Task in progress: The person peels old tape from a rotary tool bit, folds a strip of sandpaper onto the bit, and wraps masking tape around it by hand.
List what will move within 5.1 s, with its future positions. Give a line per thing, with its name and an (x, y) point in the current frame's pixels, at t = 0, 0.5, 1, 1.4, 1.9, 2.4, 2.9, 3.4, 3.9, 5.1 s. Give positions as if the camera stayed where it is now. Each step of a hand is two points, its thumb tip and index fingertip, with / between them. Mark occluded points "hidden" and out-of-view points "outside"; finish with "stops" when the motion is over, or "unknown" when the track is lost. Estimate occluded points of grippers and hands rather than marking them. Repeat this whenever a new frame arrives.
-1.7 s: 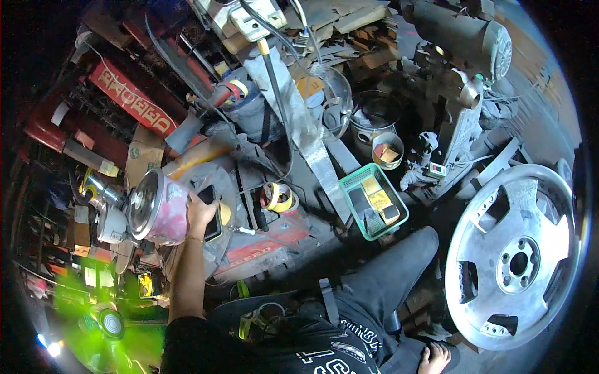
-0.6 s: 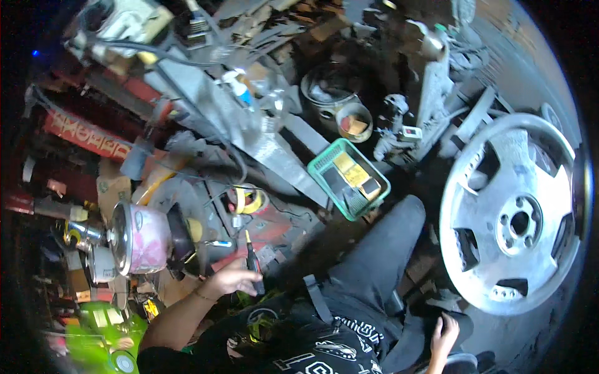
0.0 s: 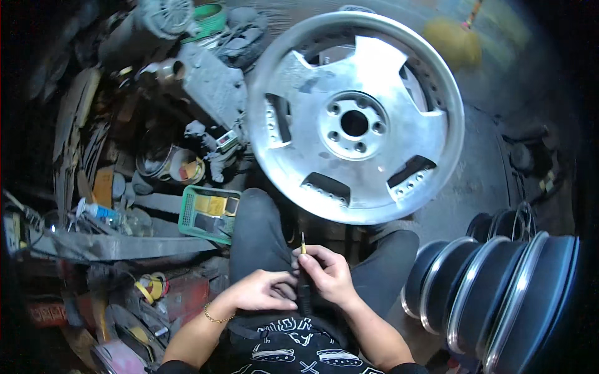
black rotary tool: (304, 285) (325, 298) (307, 297) stops
strip of yellow masking tape: (303, 249) (320, 272) (306, 275) (309, 277) (309, 278) (309, 279) (310, 279) (310, 281) (310, 279) (308, 284)
left hand: (288, 301)/(293, 284) (327, 254)/(323, 257) (309, 259)/(307, 262) (310, 261)/(315, 264) (311, 263)/(314, 264) (312, 266)/(315, 266) (311, 266)/(315, 267) (312, 268)/(315, 269) (311, 266)/(317, 268) (314, 275)/(311, 271)
right hand: (300, 258)/(292, 253) (327, 273)/(310, 269) (310, 279)/(308, 275) (315, 283)/(314, 277) (314, 284)/(315, 279) (314, 284)/(317, 281) (316, 285)/(317, 282) (314, 286)/(319, 282) (314, 285)/(318, 282) (322, 282)/(320, 279)

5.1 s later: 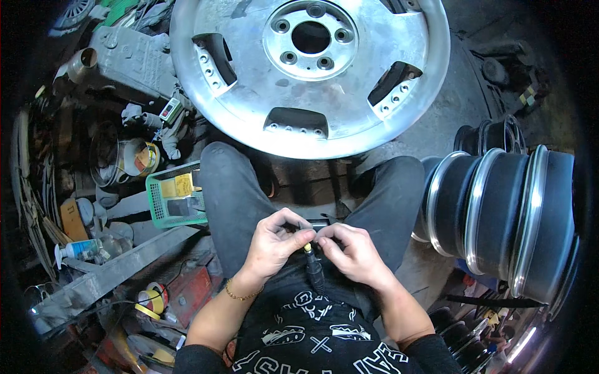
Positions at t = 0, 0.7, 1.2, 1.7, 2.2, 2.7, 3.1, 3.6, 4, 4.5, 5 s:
strip of yellow masking tape: (308, 247) (308, 250) (309, 252) (312, 253) (309, 252) (308, 253) (310, 254) (306, 251) (325, 248) (324, 245) (330, 237)
left hand: (312, 235)/(307, 230) (311, 236)/(310, 229) (315, 242)/(310, 234) (315, 246)/(313, 239) (316, 242)/(306, 238) (312, 243)/(305, 239) (312, 244)/(309, 237) (311, 240)/(309, 232) (324, 237)/(330, 227) (317, 237)/(322, 226) (313, 237)/(316, 225)
right hand: (325, 240)/(321, 236) (312, 248)/(314, 243) (315, 248)/(316, 244) (317, 252)/(321, 250) (317, 254)/(317, 252) (315, 256)/(315, 252) (316, 256)/(318, 250) (316, 254)/(315, 249) (329, 245)/(331, 244) (332, 244)/(337, 241) (347, 237)/(352, 235)

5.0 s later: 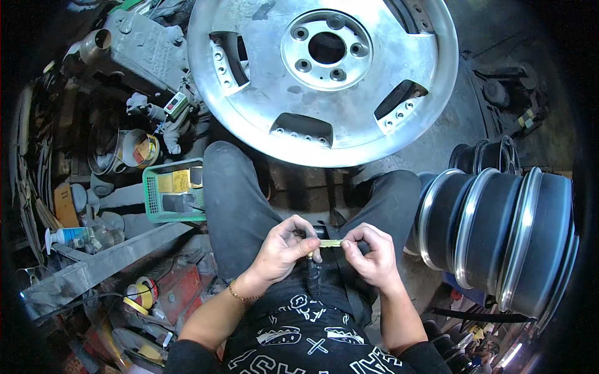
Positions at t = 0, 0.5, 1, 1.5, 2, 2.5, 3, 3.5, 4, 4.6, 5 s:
black rotary tool: (314, 276) (310, 277) (309, 277) (312, 278) (313, 279) (312, 277) (312, 277) (310, 277) (307, 274) (302, 270) (300, 271)
strip of yellow masking tape: (329, 243) (337, 236) (360, 231) (370, 230) (382, 228) (382, 226) (384, 225) (386, 225) (387, 223) (435, 187) (428, 187)
left hand: (313, 242)/(317, 230) (313, 248)/(309, 233) (314, 255)/(310, 242) (319, 256)/(310, 244) (311, 249)/(309, 244) (304, 248)/(308, 240) (304, 244)/(306, 239) (303, 242)/(309, 239) (291, 237)/(303, 236) (281, 232)/(302, 235) (274, 229)/(292, 218)
right hand: (346, 244)/(350, 242) (375, 229)/(379, 230) (418, 212)/(417, 213) (437, 204)/(435, 207) (454, 202)/(450, 203) (457, 202)/(454, 203) (462, 201)/(459, 202) (467, 201)/(463, 201) (471, 201)/(467, 203) (477, 203)/(471, 204) (464, 202)/(460, 204)

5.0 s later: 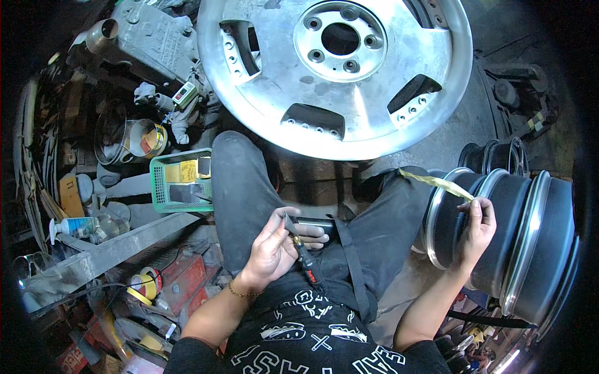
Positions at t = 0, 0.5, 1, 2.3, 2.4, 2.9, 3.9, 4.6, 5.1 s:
black rotary tool: (307, 265) (311, 265) (311, 265) (312, 260) (312, 260) (314, 264) (321, 258) (313, 256) (309, 260)
strip of yellow masking tape: (439, 183) (404, 184) (393, 208) (425, 196) (433, 201) (415, 224) (399, 204) (408, 205) hidden
left hand: (282, 222)/(301, 211) (291, 225)/(293, 219) (290, 223)/(290, 222) (292, 220)/(287, 221) (292, 219)/(289, 219) (298, 222)/(292, 222) (313, 219)/(312, 220) (299, 219)/(298, 220) (290, 217)/(288, 219)
right hand: (474, 201)/(470, 202) (443, 198)/(441, 200) (427, 186)/(424, 185) (417, 207)/(424, 217) (425, 210)/(431, 218) (435, 220)/(433, 229) (398, 205)/(404, 204) (407, 211)/(408, 200) (410, 200)/(408, 205)

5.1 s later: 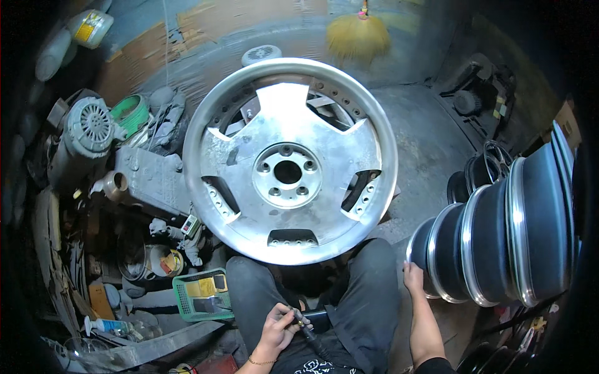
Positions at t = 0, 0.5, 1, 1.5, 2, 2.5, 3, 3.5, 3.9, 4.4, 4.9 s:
black rotary tool: (314, 340) (310, 334) (306, 331) (309, 332) (317, 310) (300, 307) (319, 327) (332, 327) (328, 338) stops
left hand: (290, 312)/(289, 314) (289, 308)/(288, 310) (289, 308)/(286, 310) (291, 305)/(293, 304) (309, 294)/(310, 292) (292, 294)/(292, 292) (301, 295)/(302, 297) (333, 300)/(331, 298) (333, 316)/(332, 310) (342, 316)/(334, 306) (330, 312)/(333, 312)
right hand: (404, 261)/(406, 266) (388, 248)/(389, 252) (372, 224)/(371, 220) (380, 274)/(379, 275) (387, 279)/(388, 283) (386, 281)/(390, 280) (367, 240)/(365, 233) (390, 270)/(390, 262) (338, 307)/(336, 303) (346, 292)/(347, 292) (340, 309)/(338, 301)

